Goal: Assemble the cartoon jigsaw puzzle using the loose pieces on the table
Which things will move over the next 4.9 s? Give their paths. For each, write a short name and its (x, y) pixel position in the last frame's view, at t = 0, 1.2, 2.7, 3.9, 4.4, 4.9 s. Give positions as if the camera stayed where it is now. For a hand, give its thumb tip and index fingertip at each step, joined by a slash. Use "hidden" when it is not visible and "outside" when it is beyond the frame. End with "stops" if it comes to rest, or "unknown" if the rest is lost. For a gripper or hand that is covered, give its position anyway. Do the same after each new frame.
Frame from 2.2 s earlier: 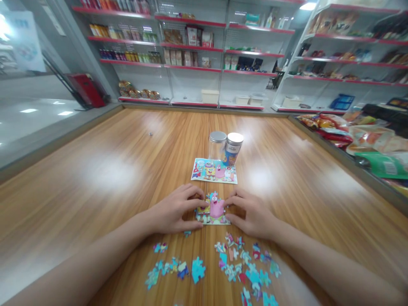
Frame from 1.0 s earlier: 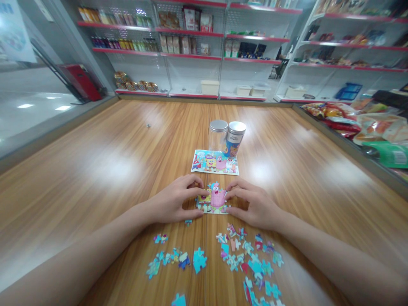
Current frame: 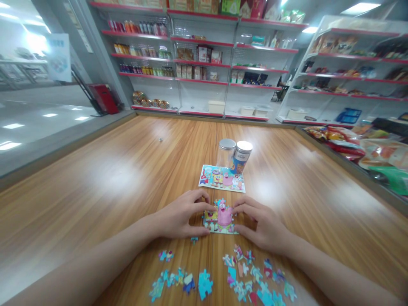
large turquoise puzzle piece: (205, 284) (206, 276) (205, 251) stops
left hand: (208, 232)/(218, 210) (203, 264)/(200, 269) unknown
right hand: (237, 227)/(232, 215) (242, 282)/(238, 287) (258, 286)/(272, 271) (262, 301)/(278, 281) (251, 281)/(273, 268) (267, 305)/(282, 277)

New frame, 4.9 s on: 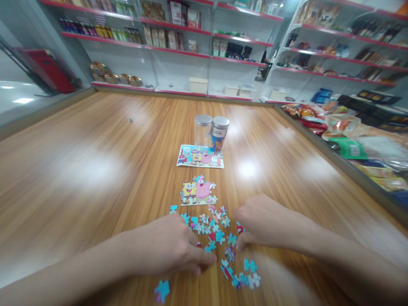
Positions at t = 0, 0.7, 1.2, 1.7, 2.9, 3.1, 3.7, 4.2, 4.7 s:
turquoise puzzle piece with purple corner: (162, 291) (162, 291) (172, 280) (181, 270) stops
turquoise puzzle piece with red and white stripes: (226, 269) (226, 269) (226, 269) (203, 246) (207, 244) stops
blue and purple puzzle piece: (240, 281) (240, 281) (238, 285) (209, 256) stops
left hand: (201, 269)/(211, 266) (202, 265)/(212, 262) outside/(181, 268) (187, 253)/(174, 238) (180, 189)/(172, 196) (177, 183)/(180, 183) (182, 202)/(194, 192) (183, 200)/(194, 192) (183, 204)/(194, 192)
right hand: (239, 253)/(252, 232) (226, 253)/(236, 232) (238, 288)/(244, 255) (212, 242)/(224, 233) (228, 178)/(232, 188) (224, 184)/(230, 194) (219, 200)/(213, 201) (218, 216)/(221, 222) (218, 217)/(213, 220)

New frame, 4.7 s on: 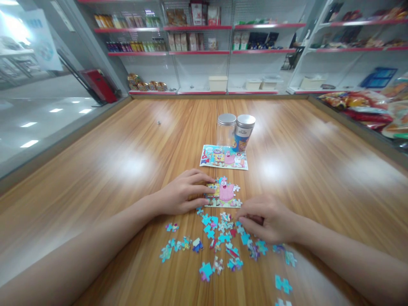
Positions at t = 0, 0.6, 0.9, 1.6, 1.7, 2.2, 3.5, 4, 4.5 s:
small pink multicolored puzzle piece: hidden hidden hidden hidden hidden (249, 234) (241, 218) (240, 214) (238, 200)
left hand: (206, 205)/(217, 194) (204, 221)/(222, 194) stops
right hand: (243, 223)/(237, 225) (242, 223)/(239, 226) (242, 221)/(240, 225) (243, 207)/(260, 218) (244, 205)/(262, 217) (252, 232)/(257, 229) (246, 223)/(242, 216) (245, 219)/(242, 213) (243, 205)/(238, 198)

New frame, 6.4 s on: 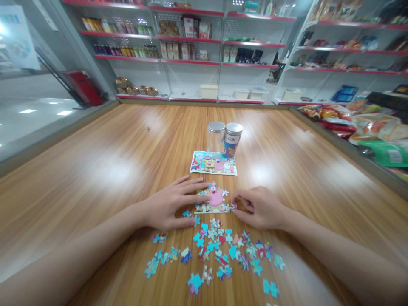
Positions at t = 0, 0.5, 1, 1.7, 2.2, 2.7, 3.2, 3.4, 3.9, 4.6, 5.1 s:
left hand: (194, 224)/(212, 199) (194, 224)/(212, 200) (194, 224)/(213, 200) (194, 219)/(212, 200) (194, 211)/(211, 200) (195, 211)/(211, 201) (194, 212)/(211, 201) (192, 211)/(208, 205) (194, 211)/(208, 207) (190, 210)/(205, 206) (191, 213)/(203, 212)
right hand: (237, 211)/(234, 205) (236, 211)/(231, 206) (236, 210)/(233, 209) (237, 214)/(237, 215) (237, 214)/(239, 217) (238, 213)/(240, 217) (238, 214)/(240, 218) (237, 213)/(240, 218) (238, 214)/(240, 218) (238, 212)/(231, 209) (236, 214)/(224, 207)

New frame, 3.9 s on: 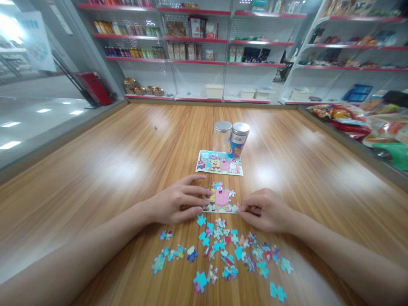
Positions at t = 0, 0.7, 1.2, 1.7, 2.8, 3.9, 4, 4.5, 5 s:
left hand: (200, 210)/(213, 206) (196, 209)/(211, 206) (197, 212)/(209, 211) (197, 209)/(207, 210) (198, 208)/(205, 211) (202, 216)/(217, 209) stops
right hand: (243, 215)/(245, 219) (244, 212)/(236, 210) (242, 214)/(229, 207) (242, 212)/(240, 215) (245, 214)/(246, 219) stops

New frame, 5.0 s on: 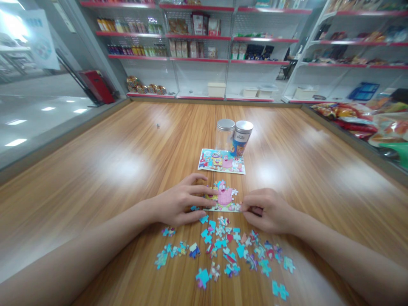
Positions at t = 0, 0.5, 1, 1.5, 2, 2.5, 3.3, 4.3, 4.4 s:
right hand: (247, 213)/(246, 217) (247, 213)/(247, 217) (245, 218)/(238, 219) (243, 227)/(236, 229) (240, 224)/(240, 223) (243, 215)/(236, 217) (243, 221)/(238, 220) (244, 223)/(246, 223) (244, 223)/(247, 224)

